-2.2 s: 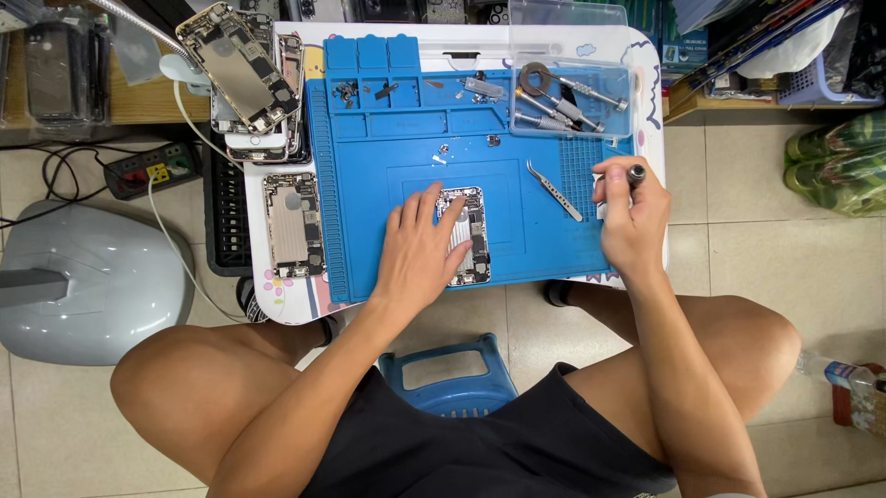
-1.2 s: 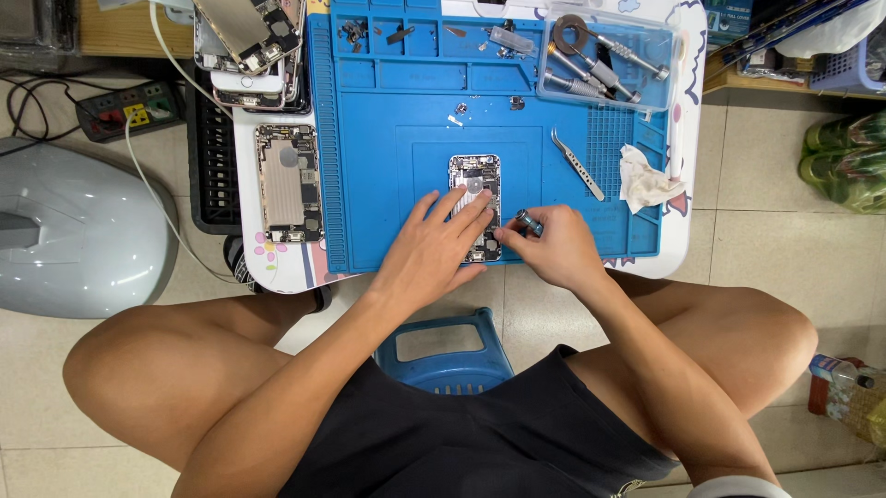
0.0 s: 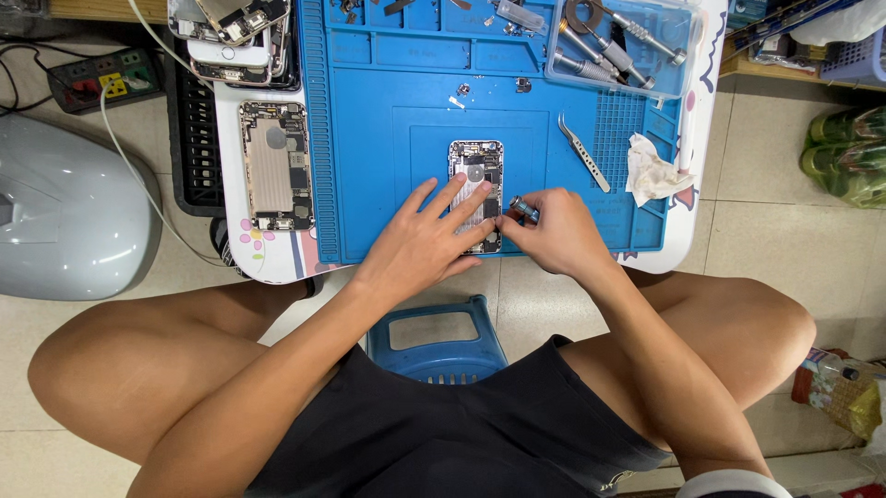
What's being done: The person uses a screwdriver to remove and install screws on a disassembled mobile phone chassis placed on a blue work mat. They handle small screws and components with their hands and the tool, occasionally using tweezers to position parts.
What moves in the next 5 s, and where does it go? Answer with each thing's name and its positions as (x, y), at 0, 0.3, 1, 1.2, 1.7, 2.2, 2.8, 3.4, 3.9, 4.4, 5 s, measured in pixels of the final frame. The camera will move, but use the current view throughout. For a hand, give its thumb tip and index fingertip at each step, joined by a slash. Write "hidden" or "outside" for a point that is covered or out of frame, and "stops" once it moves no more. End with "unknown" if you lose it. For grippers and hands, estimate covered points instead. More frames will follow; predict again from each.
left hand: (481, 263)/(497, 221) (483, 262)/(496, 221) (484, 262)/(481, 224) (485, 262)/(481, 224) (486, 262)/(485, 223) (479, 209)/(464, 163) stops
right hand: (504, 220)/(514, 231) (504, 219)/(515, 232) (506, 217)/(517, 226) (509, 222)/(520, 226) (503, 223)/(518, 213) (504, 221)/(524, 235) (504, 219)/(520, 229) stops

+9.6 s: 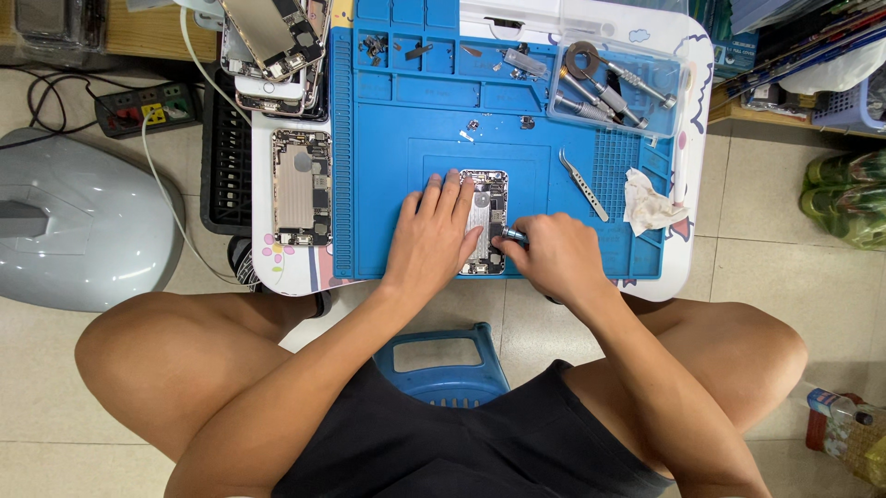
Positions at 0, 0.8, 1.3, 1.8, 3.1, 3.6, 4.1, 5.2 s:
blue precision screwdriver: (515, 237) (603, 182) (567, 182) (554, 187) (536, 236) (580, 217) (556, 242) (610, 228)
left hand: (481, 229)/(470, 183) (498, 272)/(491, 207) (495, 278)/(495, 217) (497, 268)/(502, 215) (513, 220)/(520, 210) (521, 235)/(531, 233) (507, 261)/(516, 259) (512, 224)/(508, 223)
right hand: (507, 245)/(518, 242) (593, 193)/(593, 187) (560, 189)/(565, 175) (558, 192)/(562, 185) (515, 221)/(519, 215) (530, 227)/(548, 197) (518, 244)/(534, 223) (567, 221)/(571, 220)

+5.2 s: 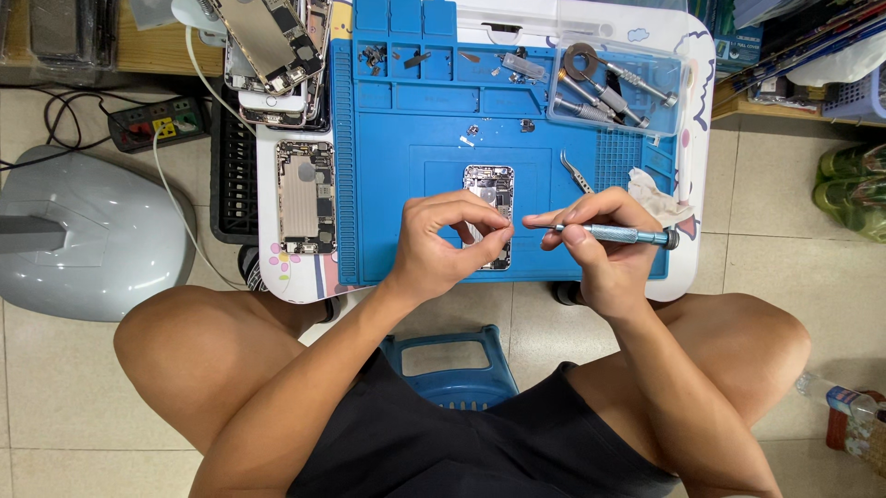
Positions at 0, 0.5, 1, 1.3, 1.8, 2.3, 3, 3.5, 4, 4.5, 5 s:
blue precision screwdriver: (609, 232) (590, 235) (589, 233) (591, 228) (574, 213) (552, 219) (547, 220) (545, 217) (546, 211) (561, 203) (558, 203)
left hand: (511, 230)/(507, 229) (509, 236)/(505, 238) (511, 239)/(510, 239) (513, 240)/(511, 228) (497, 273)/(501, 232) (498, 273)/(500, 233) (499, 272)/(500, 233) (500, 272)/(499, 234) (500, 272)/(498, 236) (504, 267)/(499, 235) (497, 230)/(495, 219)
right hand: (566, 226)/(570, 225) (544, 231)/(550, 231) (537, 232)/(544, 235) (545, 226)/(552, 227) (550, 193)/(545, 207) (525, 204)/(529, 222) (523, 203)/(527, 221) (517, 210)/(529, 220) (510, 205)/(515, 197) (531, 194)/(533, 206) (532, 193)/(534, 203)

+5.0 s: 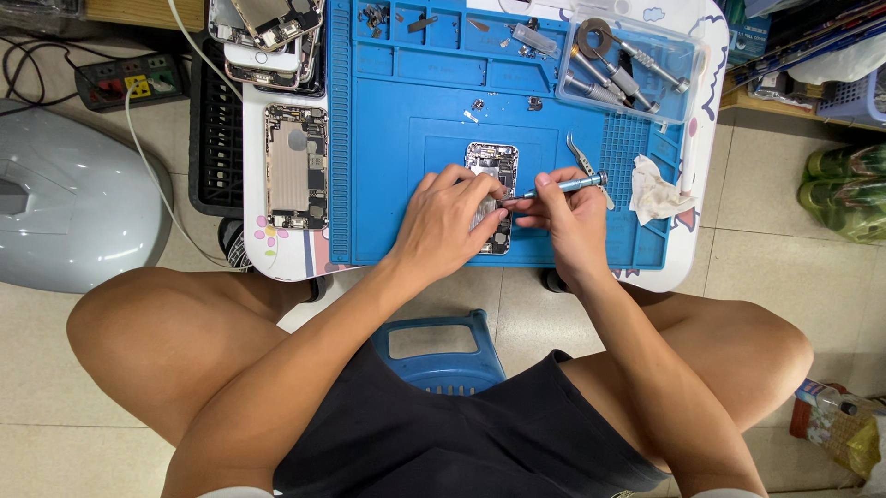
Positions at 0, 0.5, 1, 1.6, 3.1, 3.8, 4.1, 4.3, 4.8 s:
left hand: (500, 212)/(499, 201) (497, 208)/(496, 207) (497, 208)/(495, 207) (499, 211)/(493, 211) (503, 213)/(494, 212) stops
right hand: (538, 175)/(539, 185) (535, 177)/(536, 186) (535, 177)/(537, 186) (530, 183)/(537, 191) (525, 185)/(533, 192) (541, 172)/(549, 184) (529, 179)/(540, 191) (521, 185)/(537, 192) (517, 185)/(532, 194)

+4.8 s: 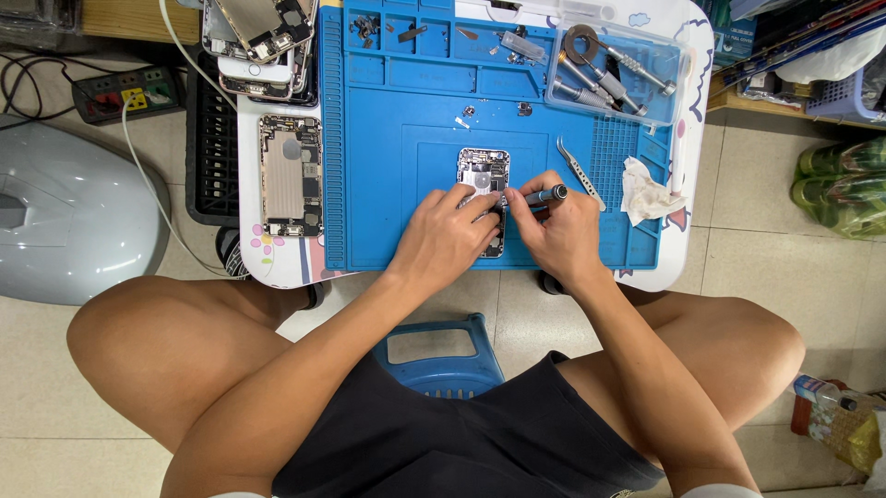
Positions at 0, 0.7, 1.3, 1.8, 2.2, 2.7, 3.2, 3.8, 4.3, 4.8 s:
right hand: (510, 190)/(524, 198) (504, 196)/(522, 199) (500, 197)/(530, 150) (523, 199)/(521, 187) stops

